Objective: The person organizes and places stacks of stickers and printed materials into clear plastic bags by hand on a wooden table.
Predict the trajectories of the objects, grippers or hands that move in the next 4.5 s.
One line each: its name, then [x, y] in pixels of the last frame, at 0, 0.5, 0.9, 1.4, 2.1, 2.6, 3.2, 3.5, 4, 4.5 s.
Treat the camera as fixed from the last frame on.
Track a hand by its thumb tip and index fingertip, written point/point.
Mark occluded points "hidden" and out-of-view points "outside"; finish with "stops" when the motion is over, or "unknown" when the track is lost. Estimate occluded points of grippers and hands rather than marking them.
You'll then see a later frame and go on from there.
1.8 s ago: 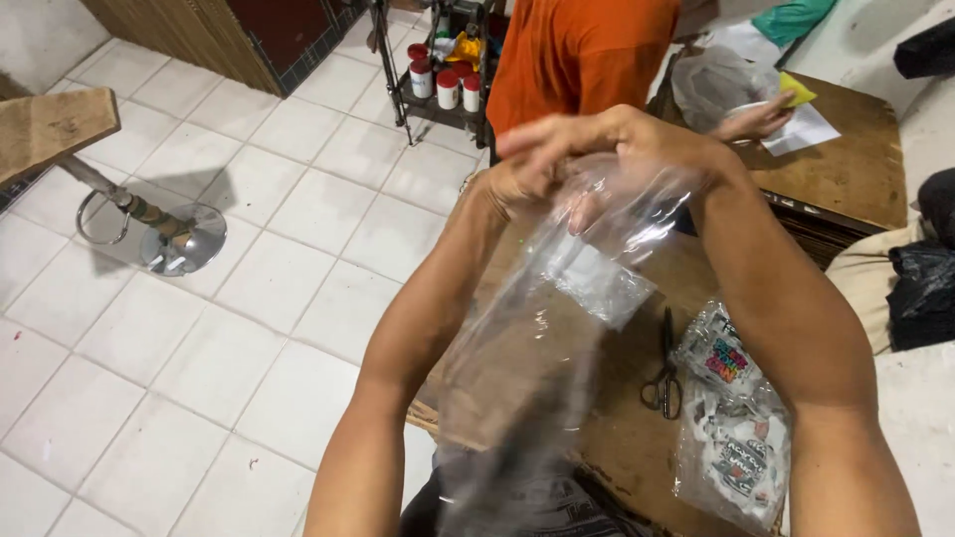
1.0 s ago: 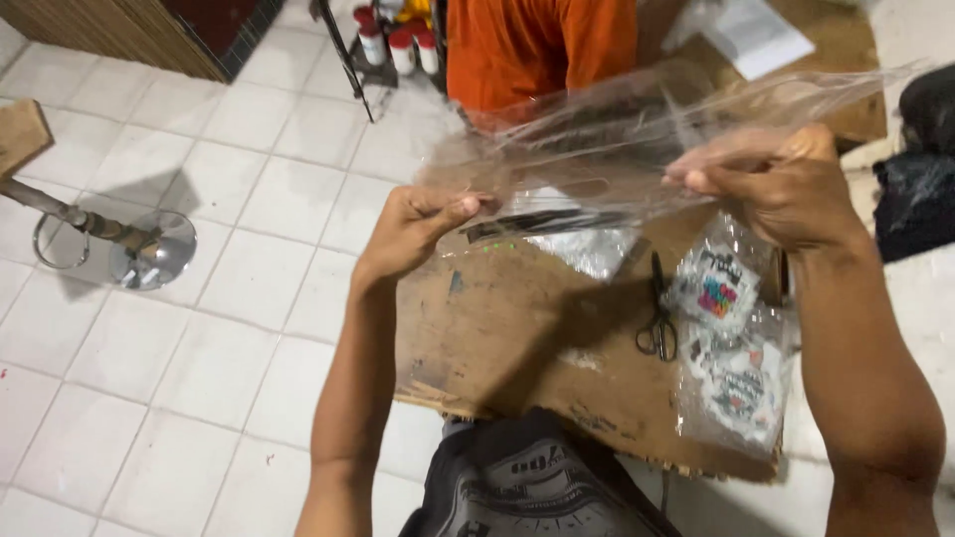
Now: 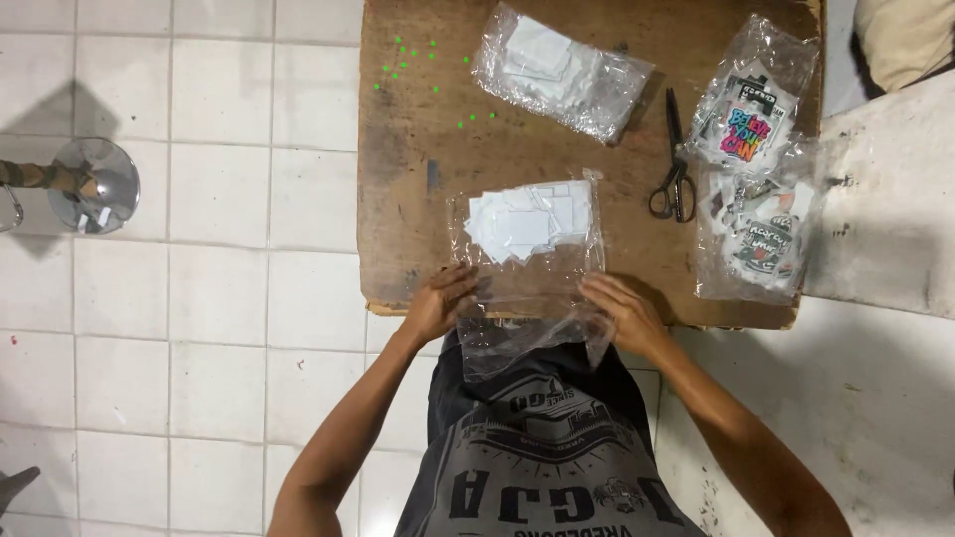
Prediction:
clear bag of stickers with yellow SMILE sticker: [528, 246] [530, 226] [526, 215] [523, 210] [531, 204] [531, 201] [537, 206] [531, 218] [525, 223] [519, 207]
left hand: [479, 299]/[481, 283] [463, 239]/[466, 247] [462, 234]/[460, 222] [457, 208]/[453, 207] [551, 211]/[516, 176] [552, 214]/[518, 175] [500, 203]/[465, 177] [469, 210]/[457, 202] [473, 204]/[474, 198] [464, 192]/[461, 185]
right hand: [589, 317]/[578, 294] [597, 236]/[586, 226] [589, 212]/[592, 201] [576, 178]/[587, 173] [563, 166]/[571, 150] [573, 144]/[583, 115] [580, 187]/[600, 171] [575, 197]/[585, 188] [578, 209]/[578, 200] [573, 207]/[570, 202]

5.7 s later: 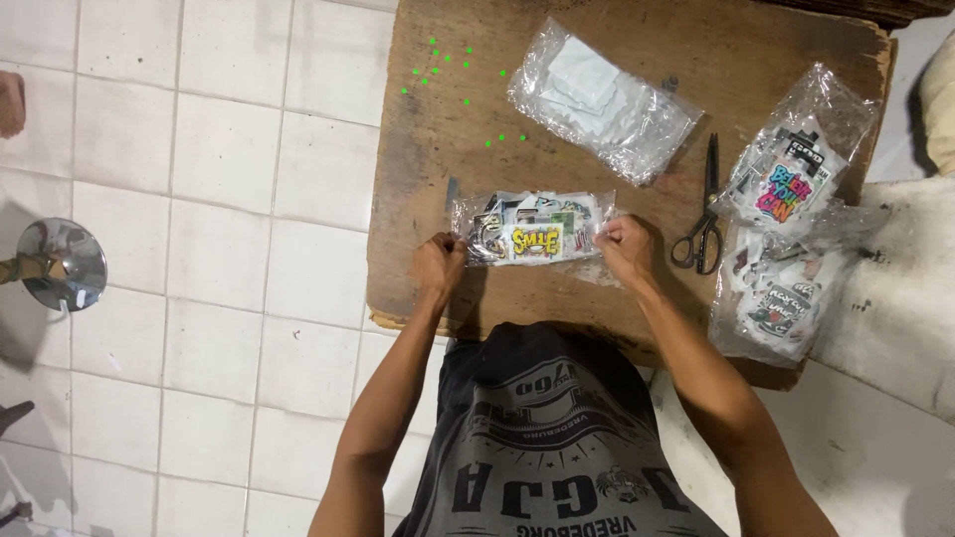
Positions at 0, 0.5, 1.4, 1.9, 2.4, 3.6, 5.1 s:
clear bag of stickers with yellow SMILE sticker: [534, 230] [542, 227] [546, 225] [596, 106] [623, 109] [599, 107] [599, 107]
clear bag of stickers with black lettered sticker: [776, 295] [776, 295] [776, 295] [776, 295] [776, 295] [748, 267] [658, 223]
left hand: [462, 243]/[457, 247] [554, 245]/[532, 205] [499, 213]/[484, 204] [545, 88]/[528, 50] [599, 84]/[583, 27] [747, 361]/[747, 318] [612, 237]/[633, 220]
right hand: [595, 240]/[605, 231] [602, 230]/[631, 198] [588, 242]/[597, 225] [646, 124]/[665, 80] [688, 175]/[726, 155] [780, 363]/[828, 351] [800, 236]/[862, 188]

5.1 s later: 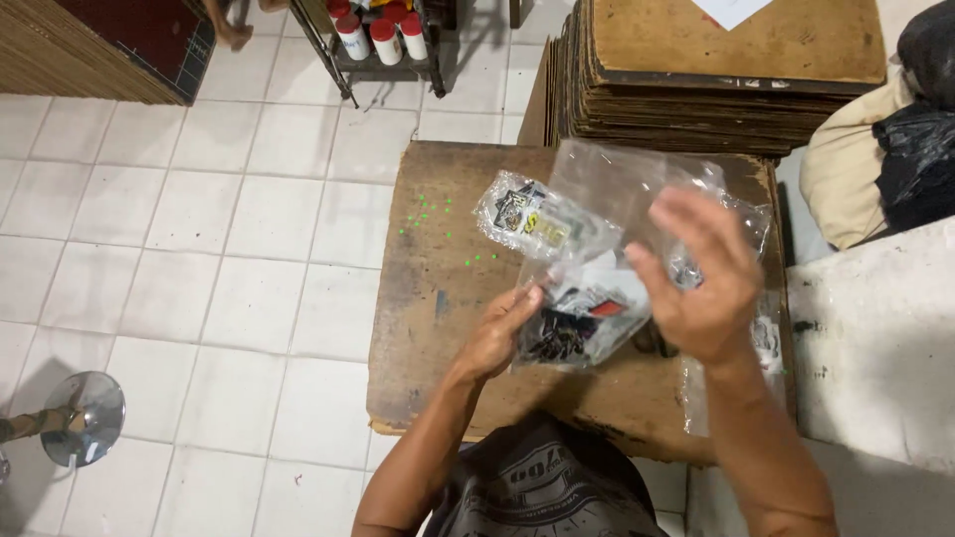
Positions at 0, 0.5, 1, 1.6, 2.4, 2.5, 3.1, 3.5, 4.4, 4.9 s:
clear bag of stickers with black lettered sticker: [594, 291] [577, 278] [562, 297] [571, 276] [590, 269] [601, 259] [638, 271] [643, 231] [665, 232] [631, 252]
left hand: [541, 289]/[558, 278] [541, 316]/[528, 258] [573, 283]/[555, 282] [502, 260]/[503, 276] [527, 270]/[518, 270] [527, 272]/[518, 266] [563, 252]/[553, 265] [554, 235]/[551, 236] [559, 233]/[554, 240] [533, 260]/[533, 259]
right hand: [626, 249]/[644, 214] [605, 259]/[592, 229] [579, 292]/[573, 285] [606, 287]/[609, 264] [644, 256]/[658, 229] [651, 249]/[667, 219] [716, 240]/[743, 210] [731, 209]/[769, 184] [798, 225]/[840, 199] [754, 240]/[780, 222]

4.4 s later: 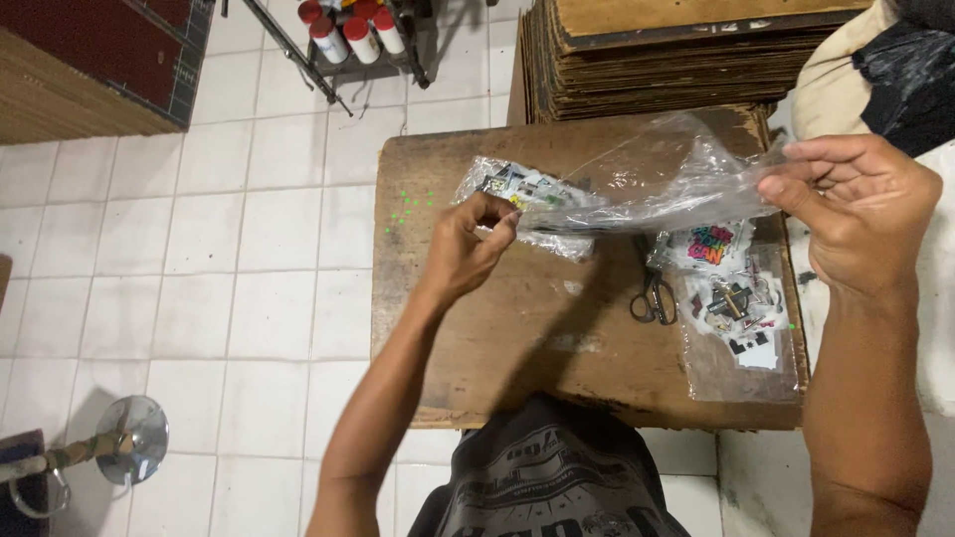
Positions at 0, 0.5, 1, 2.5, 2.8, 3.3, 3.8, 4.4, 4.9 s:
clear bag of stickers with black lettered sticker: [634, 201] [600, 228] [559, 256] [494, 295] [466, 301] [492, 310] [480, 296] [500, 336] [478, 386]
left hand: [515, 218]/[511, 226] [480, 249]/[476, 250] [442, 283]/[442, 280] [435, 281]/[430, 281] [448, 303]/[449, 288] [403, 310]/[384, 269] [403, 365]/[390, 349] [447, 413]/[452, 397] [354, 351]/[358, 350]
right hand: [755, 178]/[795, 145] [718, 198]/[743, 177] [639, 229]/[644, 203] [511, 306]/[518, 269] [438, 336]/[446, 322] [513, 291]/[494, 293] [551, 351]/[526, 329] [582, 390]/[568, 370] [609, 301]/[597, 289]

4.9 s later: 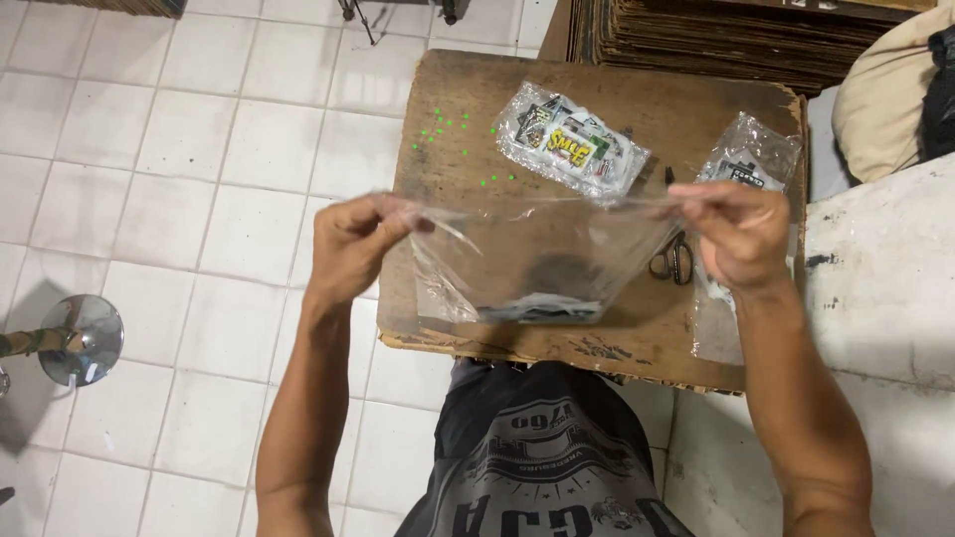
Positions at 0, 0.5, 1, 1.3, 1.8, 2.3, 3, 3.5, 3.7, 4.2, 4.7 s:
clear bag of stickers with black lettered sticker: [540, 276] [530, 223] [522, 273] [523, 277] [521, 274] [518, 251] [525, 242] [522, 244] [518, 247] [519, 251] [517, 208]
left hand: [419, 219]/[422, 219] [412, 283]/[425, 269] [438, 365]/[451, 344] [445, 290]/[452, 271] [456, 323]/[460, 312] [444, 268]/[452, 261] [461, 260]/[459, 246] [455, 248]/[453, 250] [439, 242]/[438, 245] [468, 227]/[454, 226] [460, 219]/[455, 206]
right hand: [686, 212]/[678, 198] [672, 274]/[649, 270] [598, 369]/[581, 351] [591, 288]/[575, 257] [585, 320]/[567, 306] [576, 257]/[566, 244] [564, 224]/[565, 227] [566, 236]/[571, 232] [567, 236]/[572, 231] [565, 236]/[577, 221] [579, 224]/[584, 212]

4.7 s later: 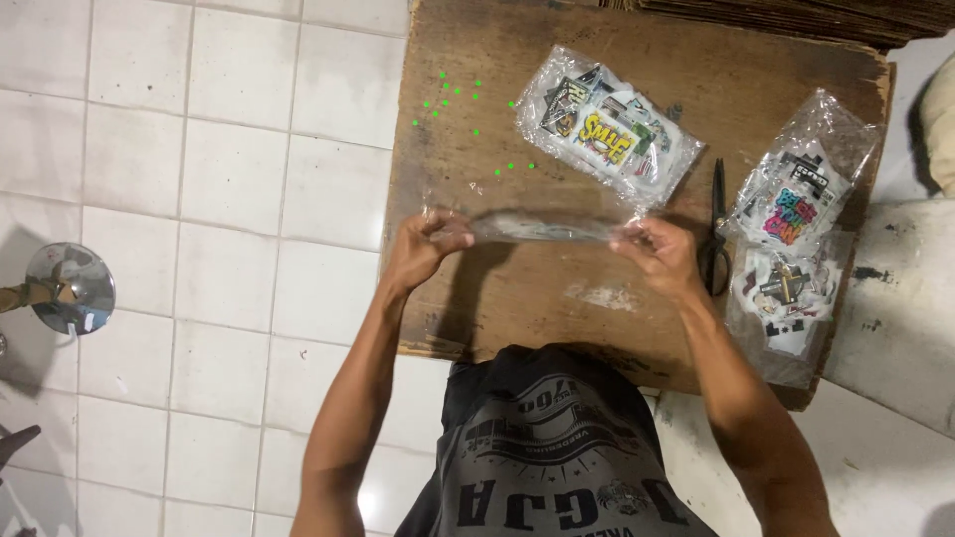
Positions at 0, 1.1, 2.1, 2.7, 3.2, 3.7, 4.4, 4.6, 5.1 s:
clear bag of stickers with black lettered sticker: [540, 228] [540, 249] [547, 247] [542, 249] [628, 112] [635, 112] [615, 128] [628, 130] [646, 144]
clear bag of stickers with black and gold sticker: [785, 300] [785, 300] [785, 300] [785, 300] [785, 300] [785, 300] [785, 300] [785, 300] [760, 317]
left hand: [472, 242]/[466, 225] [471, 274]/[472, 268] [570, 272]/[547, 228] [497, 256]/[477, 246] [544, 105]/[543, 61] [645, 85]/[643, 28] [631, 103]/[627, 85] [638, 91]/[642, 63] [599, 197]/[592, 176]
right hand: [611, 248]/[618, 235] [603, 275]/[599, 265] [601, 253]/[610, 251] [572, 266]/[597, 267] [666, 147]/[711, 124] [649, 161]/[689, 139] [616, 149]/[642, 115] [629, 158]/[662, 124] [763, 329]/[794, 335]

